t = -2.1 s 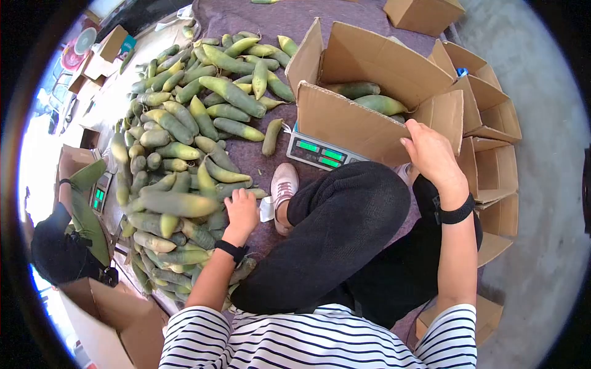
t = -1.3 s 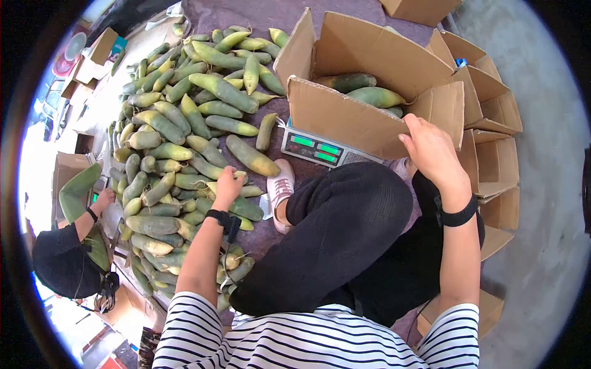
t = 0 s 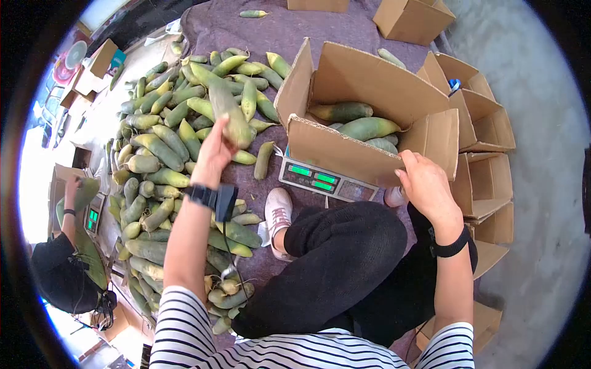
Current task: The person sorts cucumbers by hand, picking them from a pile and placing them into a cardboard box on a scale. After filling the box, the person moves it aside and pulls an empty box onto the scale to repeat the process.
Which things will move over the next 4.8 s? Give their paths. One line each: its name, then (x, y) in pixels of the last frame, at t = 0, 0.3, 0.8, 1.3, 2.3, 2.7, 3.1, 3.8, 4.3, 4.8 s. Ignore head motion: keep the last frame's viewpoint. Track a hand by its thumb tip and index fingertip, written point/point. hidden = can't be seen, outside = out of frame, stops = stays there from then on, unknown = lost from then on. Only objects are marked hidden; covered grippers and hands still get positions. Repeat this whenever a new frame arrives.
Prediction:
large pale green cucumber: (231, 113) (236, 95) (240, 123) (243, 130) (261, 76) stops
green cucumber with pointed yellow tip: (238, 232) (238, 232) (238, 232) (238, 232) (238, 232) (234, 231) (255, 233) (363, 102) (352, 105) (352, 105)
left hand: (226, 116)/(232, 117) (233, 110)/(238, 109) (223, 134)/(253, 132) (229, 139)/(252, 138) (225, 240)/(218, 238) (233, 218)/(212, 221) (252, 236)/(235, 223) (348, 108)/(351, 82) (227, 245)/(219, 242) (224, 232)/(222, 239)

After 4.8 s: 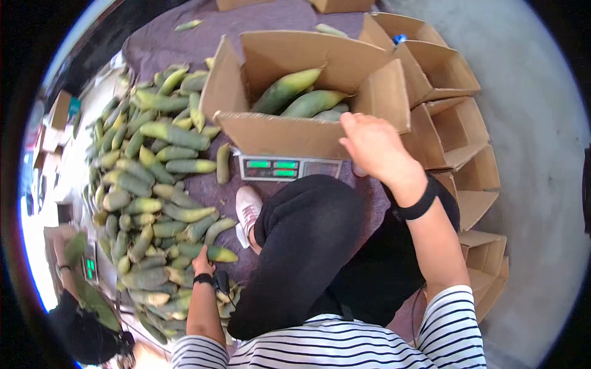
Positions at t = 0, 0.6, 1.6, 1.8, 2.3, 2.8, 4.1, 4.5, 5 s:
dark green cucumber with yellow tip: (208, 252) (167, 192) (318, 122) (352, 112) stops
narrow empty cardboard box: (480, 263) (480, 263) (480, 263) (480, 263) (480, 263) (480, 263) (466, 270) (477, 249) (481, 236)
left hand: (205, 243)/(206, 250) (176, 201)/(157, 189) (316, 89)/(316, 66) (320, 150)/(313, 122) (242, 217)/(235, 187) (238, 220)/(225, 192) (229, 224)/(222, 199) (262, 247)/(268, 204) (208, 75)/(202, 71)
right hand: (347, 139)/(352, 127) (368, 134)/(375, 127) (378, 139)/(373, 133) (376, 140)/(371, 135) (386, 124)/(388, 114) (490, 232)/(497, 211) (449, 283)/(455, 279) (468, 281)/(470, 277) (490, 252)/(495, 246)

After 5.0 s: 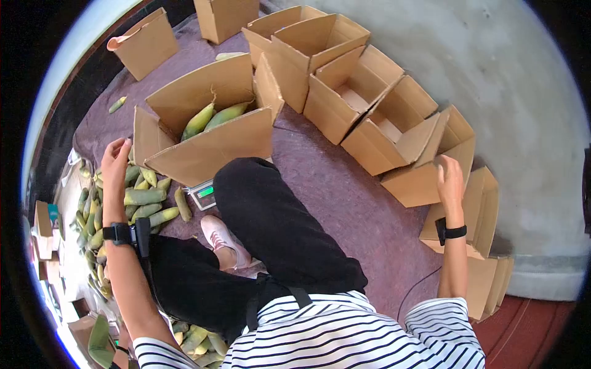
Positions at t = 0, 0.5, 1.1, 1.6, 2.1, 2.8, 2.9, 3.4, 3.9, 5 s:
green cucumber with pointed yellow tip: (199, 121) (199, 121) (220, 125) (393, 241) (428, 299) (428, 299) (428, 299) (428, 299) hidden hidden
dark green cucumber with yellow tip: (226, 115) (226, 115) (260, 139) (389, 274) (417, 325) hidden hidden hidden hidden hidden
open cardboard box: (208, 122) (211, 123) (248, 125) (399, 255) (409, 299) stops
narrow empty cardboard box: (432, 161) (432, 161) (432, 161) (432, 161) (432, 161) (444, 168) (449, 175) (445, 179) stops
open cardboard box: (392, 126) (392, 126) (392, 126) (392, 126) (392, 126) (392, 126) (392, 126) (392, 126) (384, 141) (267, 114)
left hand: (127, 140)/(125, 140) (145, 147)/(142, 157) (167, 130)/(167, 134) (383, 247)/(374, 244) (308, 172)/(301, 183) (241, 183)/(237, 193) (242, 184)/(237, 194) (232, 151)/(228, 159) (207, 152)/(198, 158) (132, 145)/(136, 150)
right hand: (442, 166)/(445, 157) (275, 86)/(295, 90) (317, 118)/(317, 122) (423, 301)/(421, 302) (470, 303)/(470, 300) (460, 200)/(459, 196) (471, 207)/(469, 203) (440, 183)/(441, 172) (378, 181)/(383, 185) (280, 158)/(285, 150)

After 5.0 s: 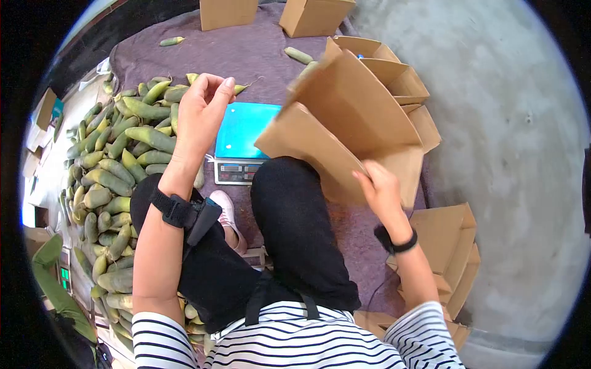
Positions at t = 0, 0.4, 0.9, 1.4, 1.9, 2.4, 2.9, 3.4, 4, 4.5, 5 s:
open cardboard box: (346, 129) (274, 102) stops
long thick green cucumber: (115, 281) (115, 281) (115, 281) (115, 281) (115, 281) (115, 281) (122, 280) (125, 278) (163, 101) (267, 107) (266, 111)
left hand: (233, 84)/(230, 92) (229, 79)/(228, 88) (235, 79)/(235, 93) (236, 80)/(236, 94) (67, 191)/(93, 181) (148, 284)/(145, 287) (131, 269)/(139, 276) (125, 270)/(136, 272) (161, 150)/(157, 143) (268, 94)/(263, 80) (180, 191)/(177, 187)
right hand: (356, 173)/(362, 169) (275, 122)/(280, 116) (340, 175)/(338, 166) outside (324, 106)/(321, 94) (313, 132)/(316, 114) (307, 117)/(307, 98) (296, 127)/(299, 115) (296, 127)/(296, 125) (297, 131)/(292, 128) (301, 135)/(301, 124)

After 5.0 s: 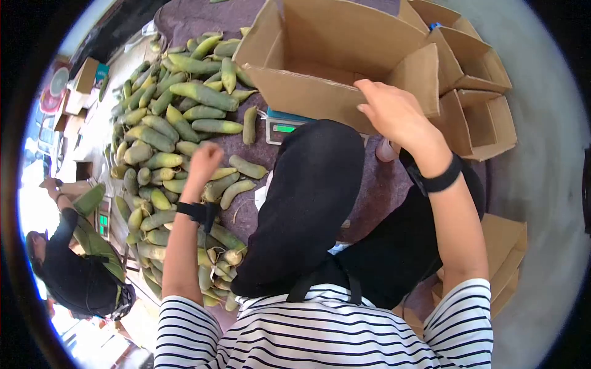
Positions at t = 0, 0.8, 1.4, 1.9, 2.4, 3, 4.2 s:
short pale green cucumber: (248, 167) (249, 167) (264, 11) hidden hidden hidden hidden
curved yellow-green cucumber: (214, 173) (214, 173) (214, 173) (214, 173) (205, 172) (214, 185) (326, 76)
left hand: (222, 152)/(218, 147) (250, 175)/(250, 164) (273, 44)/(247, 16) (246, 189)/(241, 178) (223, 176)/(223, 172) (218, 194)/(212, 185) (244, 208)/(236, 199)
right hand: (365, 106)/(366, 92) (360, 93)/(360, 89) (363, 98)/(360, 93) (356, 100)/(357, 96) (350, 96)/(352, 90) (355, 93)/(358, 94) (358, 102)/(360, 98)

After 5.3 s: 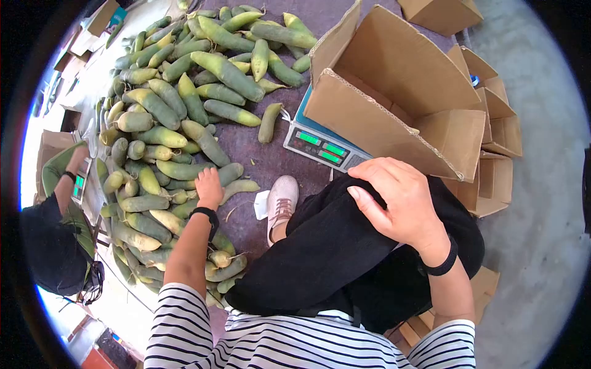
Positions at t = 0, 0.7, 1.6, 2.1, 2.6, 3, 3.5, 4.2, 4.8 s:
grey-green cucumber with thin root: (224, 175) (227, 177) (416, 108) (416, 108) (416, 108) (416, 108) (416, 108) hidden hidden
plump green cucumber: (183, 171) (183, 171) (183, 171) (183, 171) (182, 169) (184, 174) (248, 170) (452, 140) hidden
left hand: (220, 188)/(213, 173) (235, 198)/(220, 184) (276, 212)/(274, 185) (215, 211)/(208, 201) (195, 172)/(195, 166) (198, 174)/(198, 171) (255, 194)/(237, 169) (429, 123)/(442, 103) (207, 259)/(203, 246)
right hand: (355, 191)/(362, 177) (371, 202)/(381, 195) (378, 202)/(382, 191) (361, 192)/(364, 184) (357, 186)/(358, 175) (360, 187)/(362, 176) (373, 200)/(378, 191) (443, 171)/(449, 161) (440, 160)/(441, 155)

